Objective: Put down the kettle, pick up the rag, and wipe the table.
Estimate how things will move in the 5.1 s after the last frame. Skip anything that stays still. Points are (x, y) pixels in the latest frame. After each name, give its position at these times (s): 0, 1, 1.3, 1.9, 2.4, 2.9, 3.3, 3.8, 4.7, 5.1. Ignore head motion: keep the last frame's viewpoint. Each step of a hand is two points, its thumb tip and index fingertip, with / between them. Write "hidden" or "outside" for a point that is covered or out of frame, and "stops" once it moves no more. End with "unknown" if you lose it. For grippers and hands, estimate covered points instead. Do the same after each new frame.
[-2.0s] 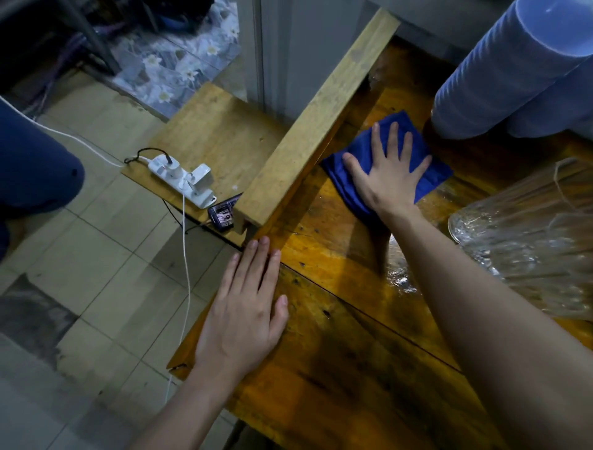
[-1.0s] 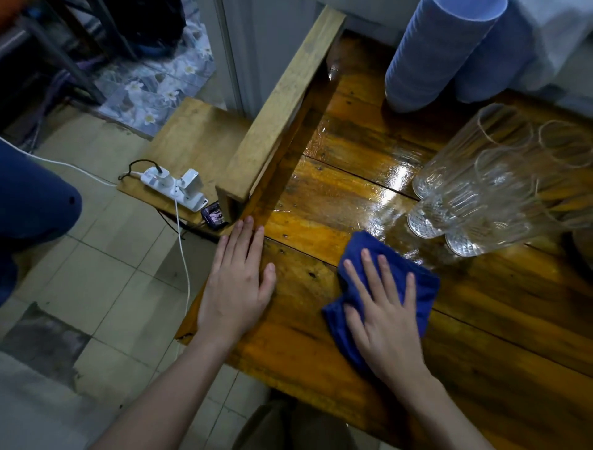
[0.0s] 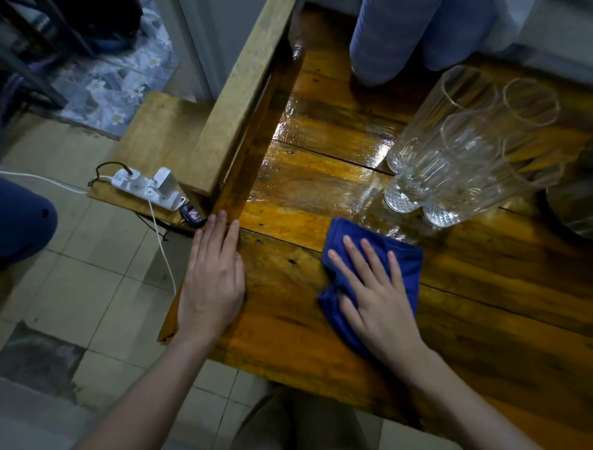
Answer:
blue cloth rag: (372, 283) (334, 310) (349, 306) (319, 283) (348, 267) (393, 268) (376, 313) (365, 334) (360, 327) (436, 299)
left hand: (235, 252)/(232, 219) (236, 253)/(233, 220) (235, 252)/(231, 219) (235, 252)/(230, 218) (235, 252)/(231, 218) (237, 253)/(234, 219) (260, 267)/(261, 235) (309, 274)/(293, 239) (317, 281)/(307, 245) (314, 277)/(307, 243)
right hand: (341, 294)/(335, 252) (301, 328)/(297, 283) (305, 315)/(305, 273) (277, 303)/(278, 261) (314, 273)/(321, 234) (352, 266)/(360, 230) (356, 326)/(356, 283) (332, 353)/(334, 307) (325, 344)/(331, 299) (398, 298)/(407, 260)

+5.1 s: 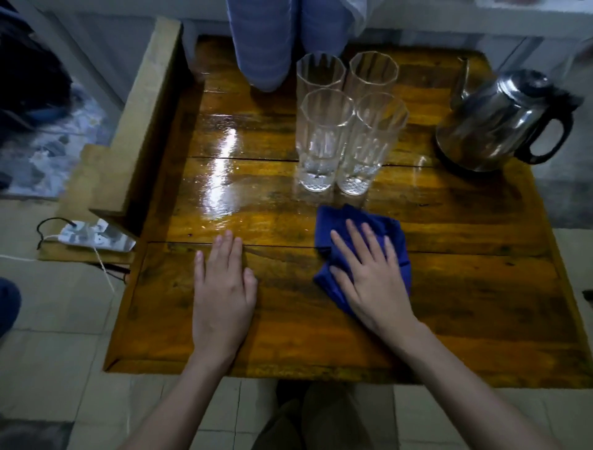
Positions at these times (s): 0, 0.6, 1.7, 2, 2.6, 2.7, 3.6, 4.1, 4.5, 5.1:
blue cloth rag: (363, 258) (282, 243) (441, 262) (376, 286) (510, 289) (533, 286) (214, 233) (210, 138) (209, 137) (230, 244)
left hand: (246, 267)/(236, 238) (238, 271)/(232, 235) (242, 272)/(235, 241) (242, 271)/(234, 239) (241, 271)/(234, 240) (241, 270)/(235, 239) (164, 260)/(163, 229) (168, 260)/(165, 230) (168, 260)/(165, 230) (174, 253)/(164, 227)
right hand: (329, 266)/(333, 231) (253, 257)/(248, 222) (415, 266)/(416, 236) (338, 304)/(342, 265) (490, 294)/(492, 264) (507, 282)/(512, 261) (182, 255)/(181, 220) (183, 148)/(188, 123) (188, 149)/(185, 125) (203, 270)/(198, 234)

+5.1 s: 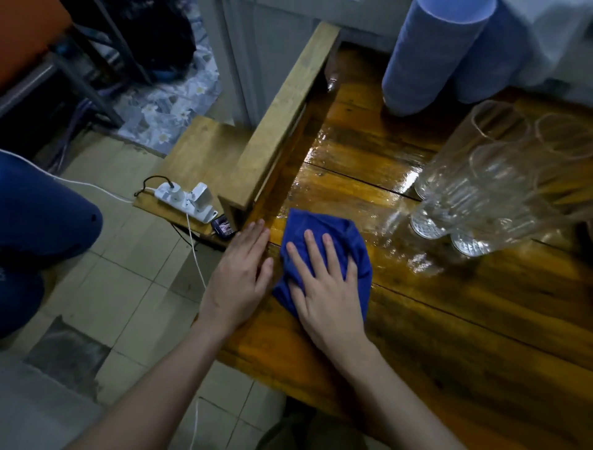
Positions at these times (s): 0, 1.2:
blue cloth rag: (323, 264) (540, 388)
left hand: (270, 256)/(266, 227) (449, 360)/(447, 318)
right hand: (292, 281)/(295, 243) (496, 385)/(507, 344)

